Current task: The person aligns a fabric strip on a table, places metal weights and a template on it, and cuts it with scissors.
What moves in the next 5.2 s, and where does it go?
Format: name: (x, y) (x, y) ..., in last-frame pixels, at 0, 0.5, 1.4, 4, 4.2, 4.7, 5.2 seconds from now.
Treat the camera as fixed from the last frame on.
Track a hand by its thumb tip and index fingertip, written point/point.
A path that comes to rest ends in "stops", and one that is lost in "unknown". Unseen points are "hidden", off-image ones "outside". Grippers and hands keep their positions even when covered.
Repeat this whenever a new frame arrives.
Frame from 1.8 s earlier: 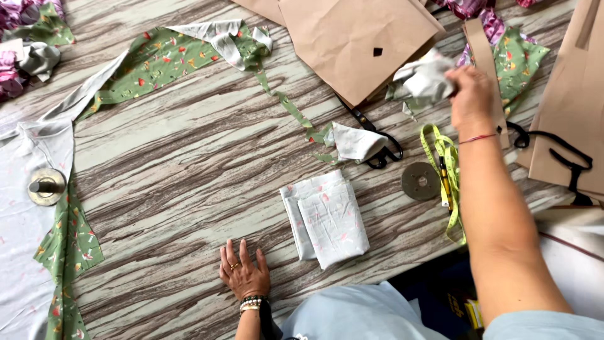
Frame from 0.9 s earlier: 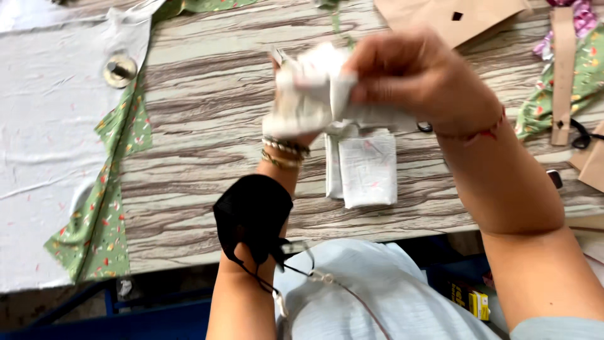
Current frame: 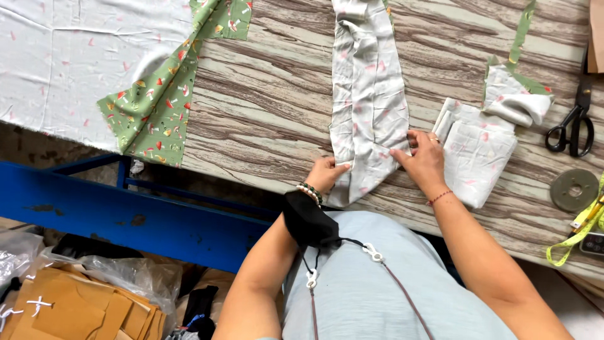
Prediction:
white and green printed fabric strip: (369, 90) (368, 101) (373, 107) (375, 19) (377, 7) (372, 30) (370, 66)
left hand: (349, 163)/(347, 160) (342, 168)/(342, 170) (344, 170)/(348, 170) (333, 19)/(322, 8) (360, 126)/(341, 118) (374, 149)/(374, 150) (365, 181)/(363, 173)
right hand: (394, 152)/(408, 134) (382, 151)/(388, 139) (419, 183)/(431, 179) outside (418, 34)/(427, 26) (388, 123)/(389, 120) (375, 165)/(385, 154)

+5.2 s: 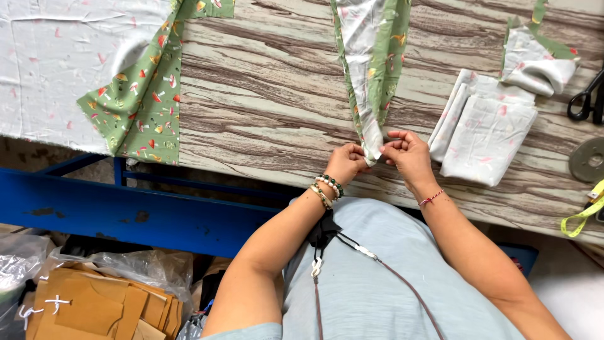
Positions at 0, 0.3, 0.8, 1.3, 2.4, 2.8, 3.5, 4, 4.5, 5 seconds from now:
white and green printed fabric strip: (371, 38) (374, 50) (374, 49) (374, 22) (376, 22) (376, 28) (358, 18) (360, 21) (358, 17) (368, 37)
left hand: (369, 164)/(367, 156) (372, 166)/(371, 159) (371, 167)/(371, 158) (371, 168)/(371, 160) outside outside outside outside outside (310, 11)/outside
right hand: (381, 147)/(391, 135) (376, 151)/(386, 142) (372, 155)/(377, 154) (370, 156)/(376, 154) (396, 192)/(397, 189) (397, 194)/(397, 191) (398, 196)/(400, 192) (398, 197)/(401, 193) (401, 198)/(403, 194) (396, 193)/(402, 192)

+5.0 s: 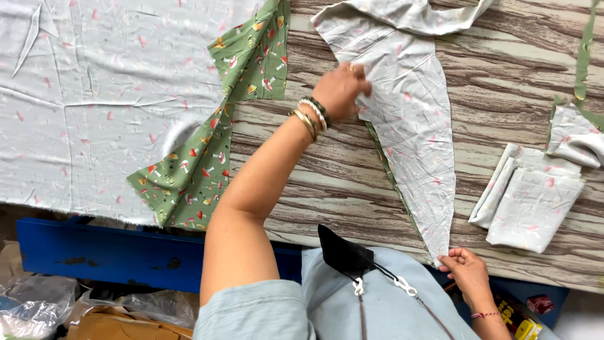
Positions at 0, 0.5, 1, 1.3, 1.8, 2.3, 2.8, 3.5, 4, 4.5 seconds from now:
white and green printed fabric strip: (404, 99) (404, 102) (406, 103) (408, 104) (403, 105) (407, 104) (404, 106) (408, 121) stops
left hand: (361, 98)/(368, 88) (363, 107)/(361, 106) (367, 105)/(364, 107) (367, 100)/(364, 105) (353, 106)/(353, 113) (353, 106)/(357, 110) (356, 107)/(359, 109) stops
right hand: (440, 256)/(446, 256) (440, 257)/(447, 256) (440, 257)/(447, 256) (440, 256)/(447, 255) (440, 258)/(447, 256) (441, 258)/(448, 257) (445, 262)/(451, 260) (423, 236)/(428, 233) (410, 221)/(416, 220) (410, 222)/(418, 221)

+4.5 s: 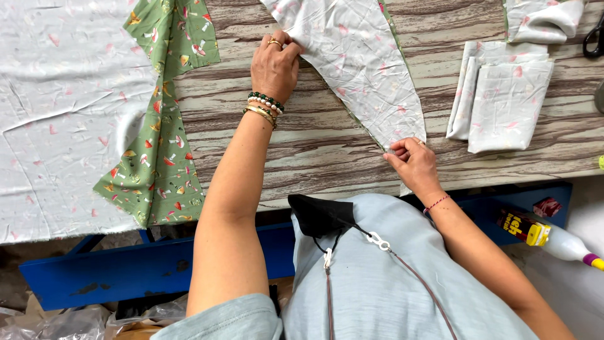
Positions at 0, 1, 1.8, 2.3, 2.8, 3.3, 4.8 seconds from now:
white and green printed fabric strip: (351, 49) (347, 42) (334, 31) (330, 18) (328, 2) outside (340, 24)
flat metal disc weight: (599, 98) (599, 98) (599, 98) (599, 98) (599, 98) (599, 98) outside
left hand: (294, 53)/(296, 53) (292, 55)/(295, 55) (300, 57)/(295, 57) (308, 59)/(302, 48) (306, 50)/(298, 37) (308, 47)/(299, 32) (420, 130)/(404, 100)
right hand: (385, 156)/(393, 152) (392, 157)/(391, 159) (386, 145)/(387, 141) (315, 48)/(312, 20) outside outside (591, 88)/outside

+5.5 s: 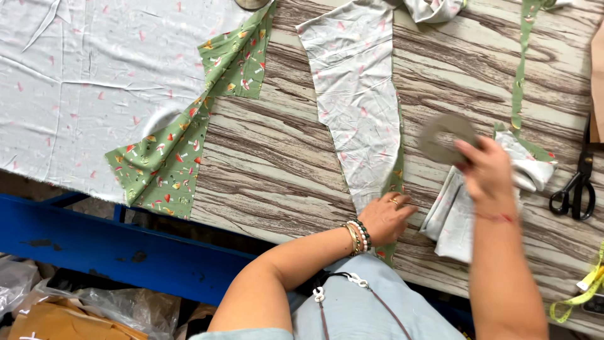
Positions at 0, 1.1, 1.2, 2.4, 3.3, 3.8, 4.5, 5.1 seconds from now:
white and green printed fabric strip: (359, 99) (366, 146) (367, 150) (368, 148) (370, 151) (368, 155) (368, 158) (372, 162)
left hand: (407, 225)/(415, 207) (366, 209)/(364, 189) (365, 210)/(360, 188) (365, 216)/(366, 211) (377, 229)/(385, 215) (380, 236)/(382, 229) (380, 239)/(384, 237) (378, 242)/(382, 237)
right hand: (462, 140)/(467, 131) (400, 227)/(404, 221) (399, 231)/(403, 224) (381, 214)/(383, 214) (388, 245)/(389, 240) (382, 265)/(384, 260) (384, 232)/(397, 225) (391, 237)/(395, 237)

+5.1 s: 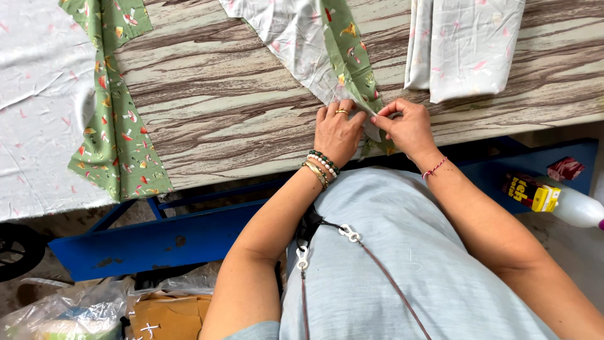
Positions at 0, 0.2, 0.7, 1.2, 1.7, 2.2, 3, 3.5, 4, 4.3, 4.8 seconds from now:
white and green printed fabric strip: (311, 40) (309, 41) (315, 47) (315, 47) (310, 36) (305, 28) (307, 19) (309, 18) (292, 8) (287, 2) outside
left hand: (361, 129)/(361, 120) (360, 128)/(361, 120) (353, 120)/(360, 114) (352, 118)/(359, 112) (367, 118)/(366, 94) (378, 134)/(379, 103) (381, 134)/(382, 107) (381, 134)/(383, 108) (379, 136)/(381, 109) (380, 139)/(385, 111) (381, 137)/(386, 109)
right hand: (374, 117)/(380, 114) (368, 121)/(379, 115) (381, 143)/(385, 141) (382, 144)/(390, 144) (385, 146)/(390, 149) (366, 68)/(371, 60) (363, 43)/(369, 39) (366, 41)/(373, 37) (326, 62)/(327, 40) (343, 57)/(353, 31) (456, 12)/outside

